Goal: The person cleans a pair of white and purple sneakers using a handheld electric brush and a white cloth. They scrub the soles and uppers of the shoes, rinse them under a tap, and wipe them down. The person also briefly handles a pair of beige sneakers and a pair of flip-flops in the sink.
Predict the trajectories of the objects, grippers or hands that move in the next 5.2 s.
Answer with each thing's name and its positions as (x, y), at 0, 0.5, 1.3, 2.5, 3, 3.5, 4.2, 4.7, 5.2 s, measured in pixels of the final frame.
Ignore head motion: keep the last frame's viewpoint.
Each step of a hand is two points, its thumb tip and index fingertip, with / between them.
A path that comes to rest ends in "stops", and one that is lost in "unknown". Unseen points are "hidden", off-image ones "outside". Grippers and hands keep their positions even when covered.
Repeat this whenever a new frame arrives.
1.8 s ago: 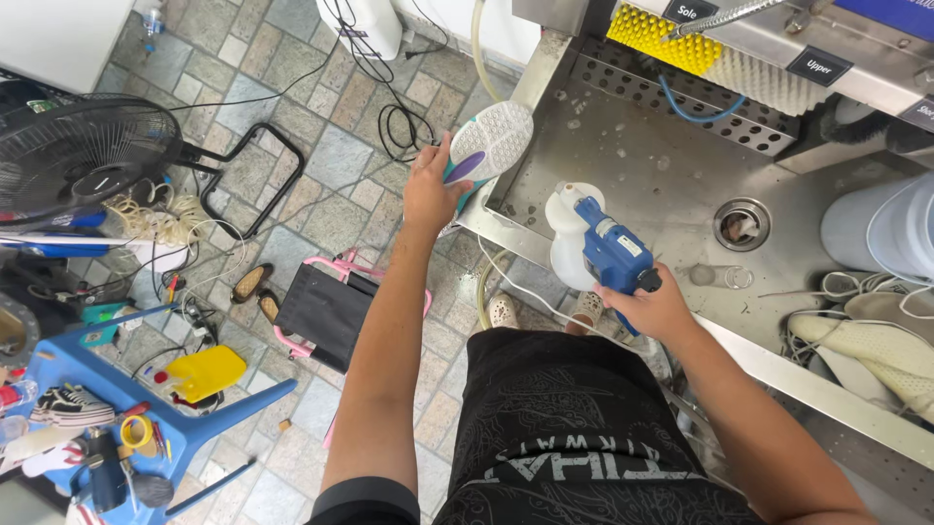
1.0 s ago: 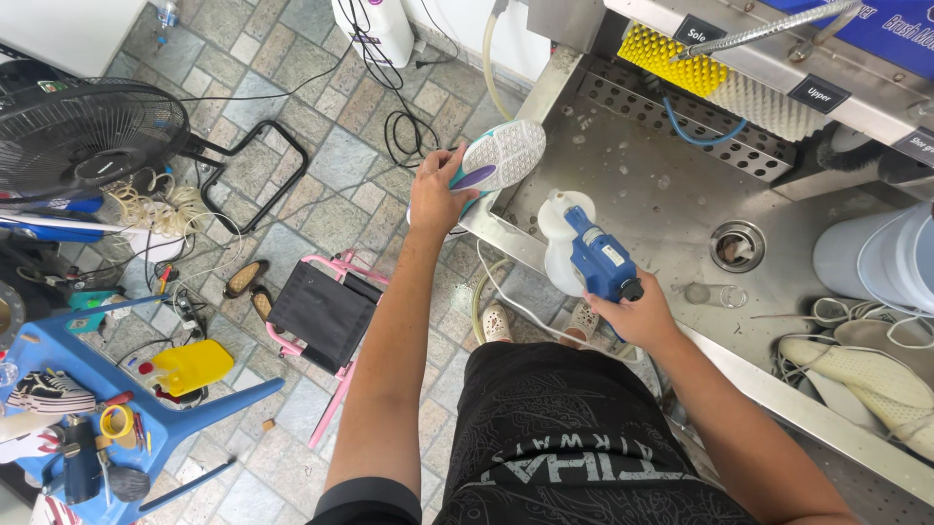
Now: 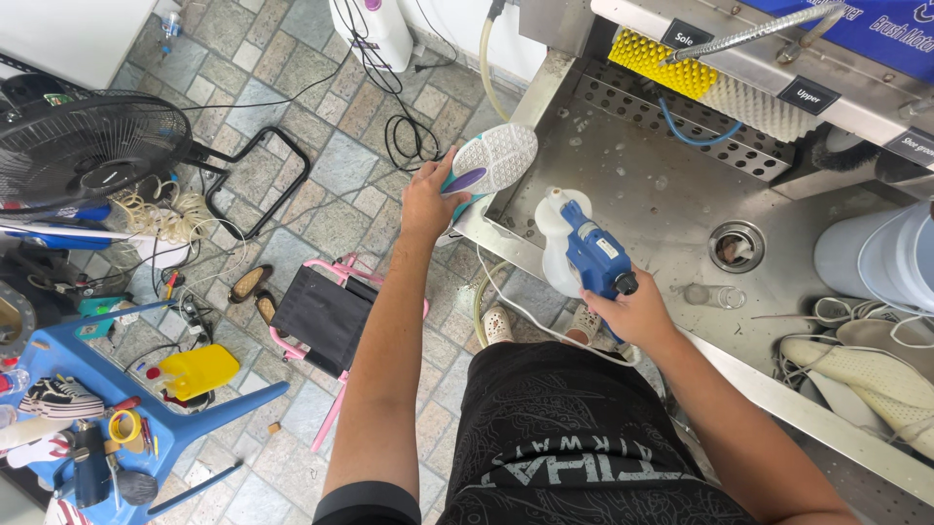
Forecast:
blue electric spray gun with white bottle: (588, 252) (585, 256) (584, 254) (596, 256) (612, 262) (606, 266) (589, 268) (593, 267) (583, 271)
left hand: (470, 201)/(454, 146) (470, 199)/(455, 145) (470, 197)/(453, 143) (466, 197)/(449, 143) (469, 186)/(459, 139) (465, 182)/(455, 137) stops
right hand: (585, 294)/(589, 277) (585, 298)/(588, 268) (584, 296)/(589, 269) (594, 300)/(599, 285) (605, 305)/(610, 299) (602, 311)/(606, 290) (594, 314)/(599, 279) stops

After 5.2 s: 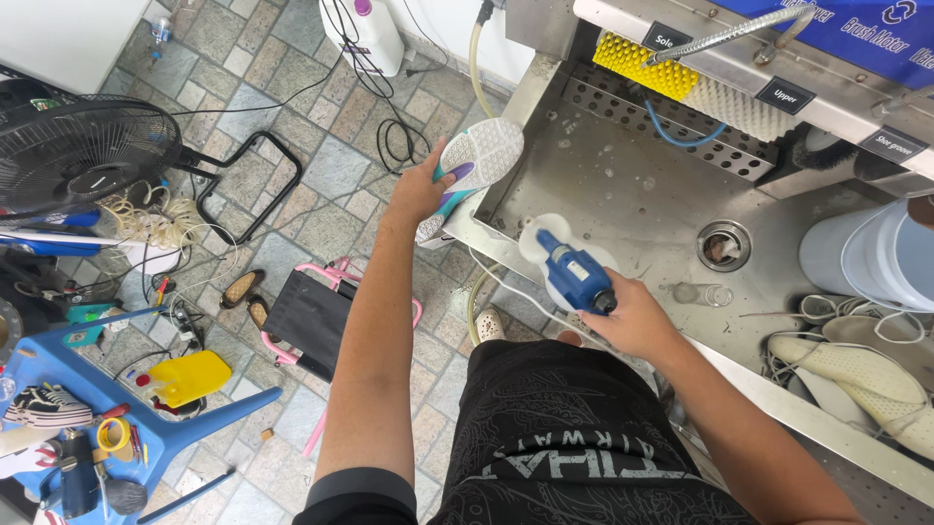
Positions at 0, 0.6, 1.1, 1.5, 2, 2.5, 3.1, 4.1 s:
blue electric spray gun with white bottle: (571, 270) (576, 263) (574, 260) (576, 262) (582, 267) (581, 267) (571, 273) (595, 274)
left hand: (453, 180)/(441, 137) (451, 178)/(439, 135) (447, 176)/(434, 135) (445, 175)/(435, 135) (444, 176)/(437, 143) (446, 178)/(439, 145) (447, 178)/(441, 140) (475, 191)/(439, 133)
right hand: (582, 313)/(587, 277) (580, 308)/(588, 276) (581, 306)/(586, 275) (581, 307)/(587, 276) (584, 310)/(589, 281) (583, 310)/(588, 279) (580, 314)/(585, 276) (588, 315)/(592, 298)

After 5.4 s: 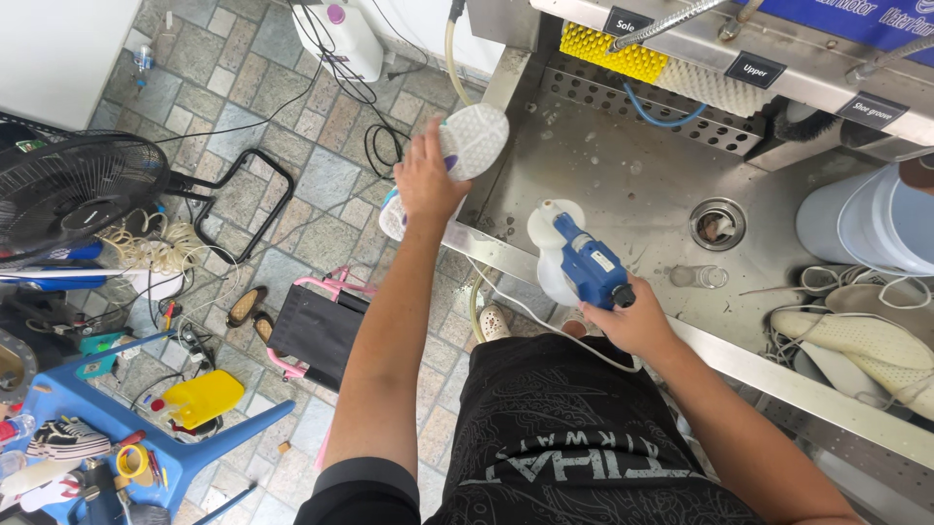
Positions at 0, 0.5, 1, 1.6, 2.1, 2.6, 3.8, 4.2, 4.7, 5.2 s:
blue electric spray gun with white bottle: (587, 262) (582, 271) (570, 262) (573, 256) (566, 255) (566, 247) (547, 252) (557, 245) (557, 247) (544, 248)
left hand: (469, 186)/(434, 118) (436, 177)/(428, 141) (458, 171)/(443, 139) (448, 176)/(441, 135) (449, 177)/(442, 136) (456, 191)/(441, 140) (457, 210)/(439, 143) stops
right hand: (584, 308)/(585, 289) (574, 312)/(576, 295) (561, 302)/(564, 293) (567, 294)/(566, 286) (565, 293)/(562, 275) (566, 289)/(568, 273) (551, 294)/(552, 259) (556, 289)/(562, 266) (559, 287)/(561, 264) (552, 288)/(555, 249)

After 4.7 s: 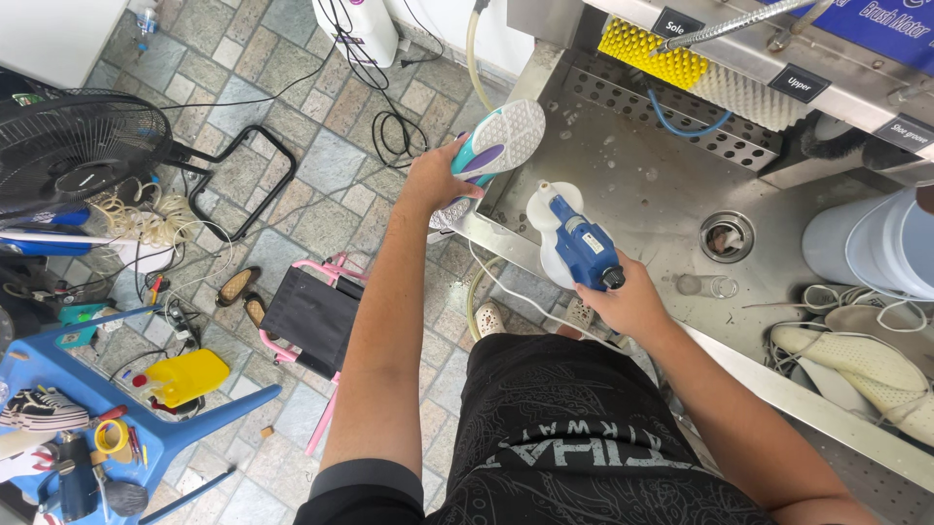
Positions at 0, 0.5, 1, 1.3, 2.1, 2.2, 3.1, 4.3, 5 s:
blue electric spray gun with white bottle: (579, 246) (566, 246) (576, 241) (569, 243) (591, 270) (591, 275) (586, 276) (578, 277) (583, 268)
left hand: (479, 202)/(466, 132) (478, 201)/(465, 133) (477, 202)/(466, 132) (477, 201)/(466, 133) (477, 200)/(467, 134) (477, 200)/(467, 134) (476, 190)/(463, 136) (470, 147)/(463, 136) (468, 143)/(463, 135)
right hand: (578, 286)/(581, 264) (572, 287)/(577, 248) (573, 282)/(578, 254) (571, 282)/(577, 248) (587, 314)/(592, 294) (587, 319)/(592, 295) (588, 317)/(591, 285) (586, 318)/(586, 282) (584, 310)/(585, 280)

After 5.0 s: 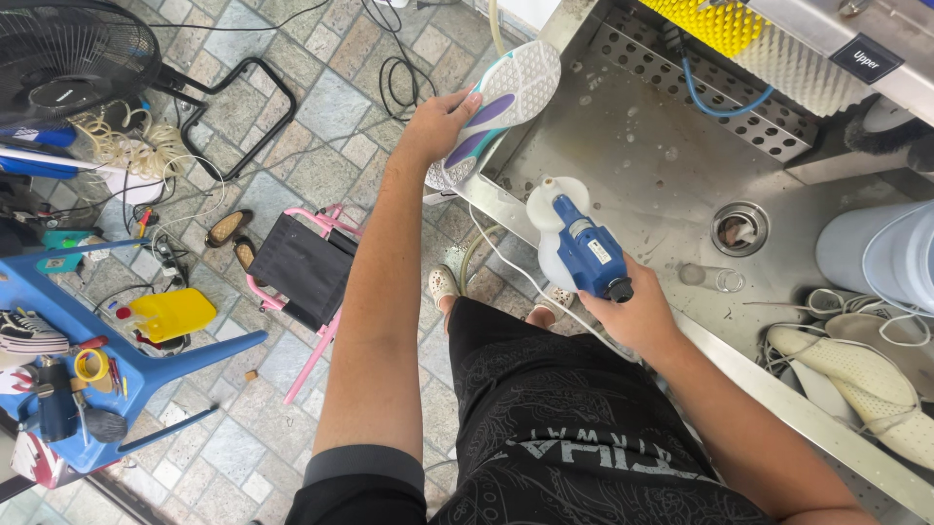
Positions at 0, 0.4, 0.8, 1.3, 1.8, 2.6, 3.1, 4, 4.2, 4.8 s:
white, teal and purple sneaker: (493, 109) (493, 112) (498, 104) (463, 48) (479, 133) (482, 131) stops
blue electric spray gun with white bottle: (585, 249) (575, 254) (593, 254) (587, 274) (597, 257) (590, 265) (589, 261) (585, 248) (580, 254) (584, 242)
left hand: (477, 99)/(473, 90) (478, 108)/(467, 95) (525, 112)/(501, 72) (441, 71)/(399, 24) (445, 185)/(409, 145) (478, 183)/(470, 108) stops
right hand: (581, 294)/(585, 262) (576, 298)/(584, 259) (577, 298)/(583, 278) (571, 309)/(582, 279) (578, 297)/(585, 289) (575, 304)/(581, 282) (578, 301)/(586, 274) (576, 291)/(583, 264) (577, 295)/(586, 262) (574, 288)/(585, 256)

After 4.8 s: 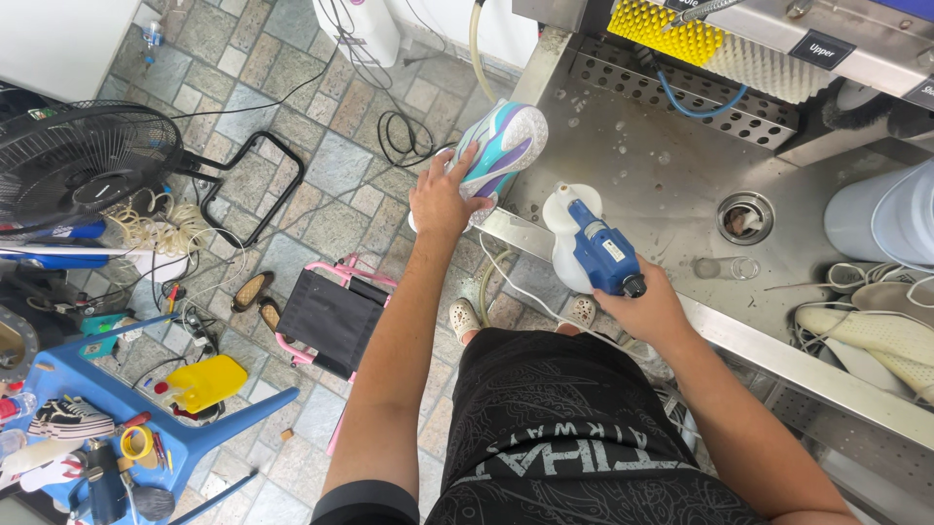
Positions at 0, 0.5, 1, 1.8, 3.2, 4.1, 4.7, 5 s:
blue electric spray gun with white bottle: (597, 249) (599, 244) (599, 247) (618, 248) (619, 240) (605, 249) (598, 253) (581, 263)
right hand: (596, 293)/(601, 262) (593, 288)/(599, 267) (590, 288)/(597, 269) (608, 291)/(615, 276) (607, 281)/(612, 274) (607, 294)/(614, 262) (599, 296)/(607, 258) (593, 306)/(601, 273)

